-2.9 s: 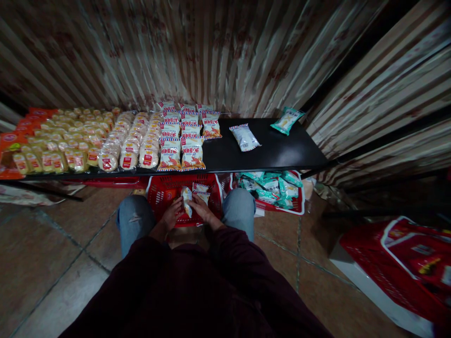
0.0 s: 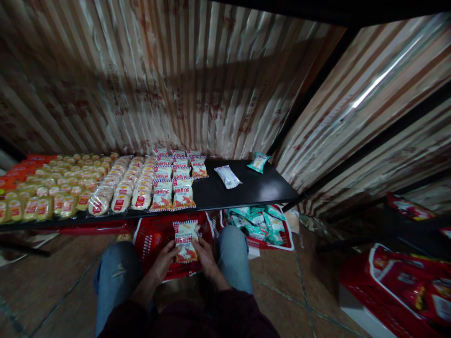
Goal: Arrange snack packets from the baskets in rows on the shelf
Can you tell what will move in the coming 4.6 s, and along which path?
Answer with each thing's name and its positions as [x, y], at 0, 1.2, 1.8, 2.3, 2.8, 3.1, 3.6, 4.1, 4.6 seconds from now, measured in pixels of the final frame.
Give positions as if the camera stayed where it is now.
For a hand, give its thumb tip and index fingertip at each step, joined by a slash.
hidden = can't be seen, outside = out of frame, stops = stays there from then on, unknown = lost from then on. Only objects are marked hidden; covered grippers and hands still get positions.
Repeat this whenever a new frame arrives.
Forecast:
white and orange snack packet with striped edges: [186, 247] [207, 215] [210, 202] [210, 196] [211, 191] [211, 187] [209, 179] [206, 177] [204, 174]
left hand: [182, 246]/[183, 240] [202, 221]/[197, 212] [210, 214]/[203, 200] [210, 208]/[203, 193] [208, 204]/[203, 192] [209, 205]/[204, 192] [210, 202]/[207, 188] [209, 198]/[205, 186] [207, 195]/[204, 184]
right hand: [193, 240]/[189, 238] [215, 218]/[209, 213] [213, 209]/[217, 198] [215, 201]/[219, 192] [217, 195]/[220, 189] [216, 189]/[220, 183] [214, 181]/[217, 176] [211, 179]/[214, 174] [209, 177]/[212, 172]

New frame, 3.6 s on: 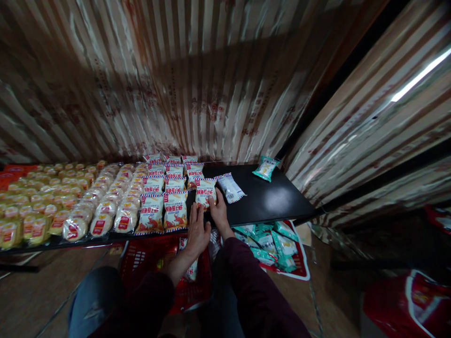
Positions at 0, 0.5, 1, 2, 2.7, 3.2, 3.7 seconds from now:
white and orange snack packet with striped edges: [205, 193] [202, 190] [199, 187] stops
left hand: [206, 223]/[202, 205] [204, 218]/[201, 202] [203, 213]/[199, 198] [204, 212]/[200, 198] [203, 213]/[200, 198] [203, 214]/[199, 199] [205, 222]/[201, 204]
right hand: [211, 196]/[215, 188] [208, 193]/[212, 186] [205, 190]/[209, 183] [203, 190]/[206, 183] [202, 191]/[206, 182] [202, 191]/[206, 183] [206, 196]/[211, 189]

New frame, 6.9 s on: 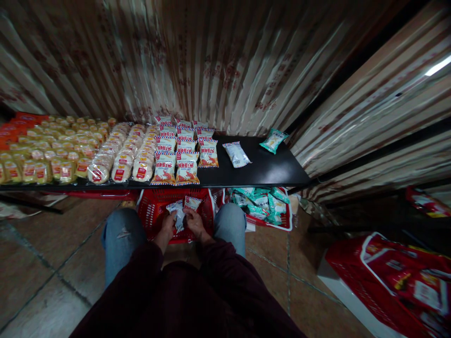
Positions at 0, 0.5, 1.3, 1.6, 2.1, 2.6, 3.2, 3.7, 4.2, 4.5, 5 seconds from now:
white and orange snack packet with striped edges: [177, 215] [176, 215] [184, 212] [185, 215] [185, 216] [183, 218] [185, 219] [190, 219] [192, 218] [195, 218] [210, 208]
left hand: [176, 212]/[177, 212] [175, 212]/[174, 216] [177, 212]/[179, 211] [180, 213]/[182, 212] [178, 213]/[178, 213] [181, 213]/[180, 213] [183, 214]/[181, 212] [184, 214]/[184, 213] [187, 213]/[186, 213] [190, 211]/[189, 211] [203, 221]/[199, 208]
right hand: [187, 215]/[182, 211] [187, 217]/[182, 211] [182, 218]/[189, 207] [184, 217]/[191, 207] [187, 215]/[190, 207] [187, 215]/[187, 210] [190, 217]/[189, 213] [195, 216]/[192, 213] [198, 215]/[193, 214] [202, 214]/[197, 213] [215, 208]/[211, 206]

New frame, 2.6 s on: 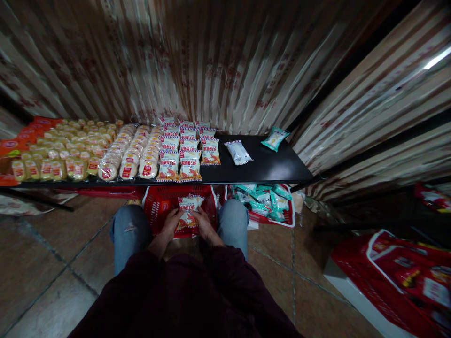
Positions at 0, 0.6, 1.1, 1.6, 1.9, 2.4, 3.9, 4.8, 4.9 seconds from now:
white and orange snack packet with striped edges: [187, 213] [189, 213] [193, 213] [195, 211] [198, 211] [211, 202] [219, 179] [221, 164] [220, 163]
left hand: [185, 209]/[184, 209] [186, 209]/[185, 208] [188, 209]/[187, 208] [190, 208]/[189, 208] [193, 206]/[193, 206] [206, 214]/[202, 202] [212, 194]/[210, 186] [217, 186]/[218, 173] [217, 185]/[218, 172]
right hand: [191, 210]/[191, 206] [194, 212]/[192, 208] [198, 211]/[195, 208] [201, 209]/[196, 209] [204, 207]/[200, 207] [217, 202]/[213, 200] [227, 184]/[227, 178] [226, 169]/[225, 164] [226, 168]/[225, 164]

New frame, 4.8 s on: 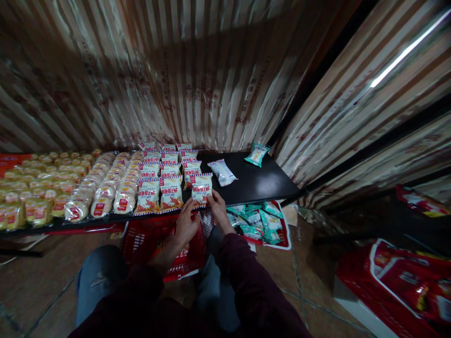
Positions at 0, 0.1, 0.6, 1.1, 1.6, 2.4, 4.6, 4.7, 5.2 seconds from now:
right hand: [208, 195]/[207, 188] [207, 193]/[207, 187] [205, 190]/[205, 185] [204, 192]/[205, 187] [204, 184]/[206, 177] unknown

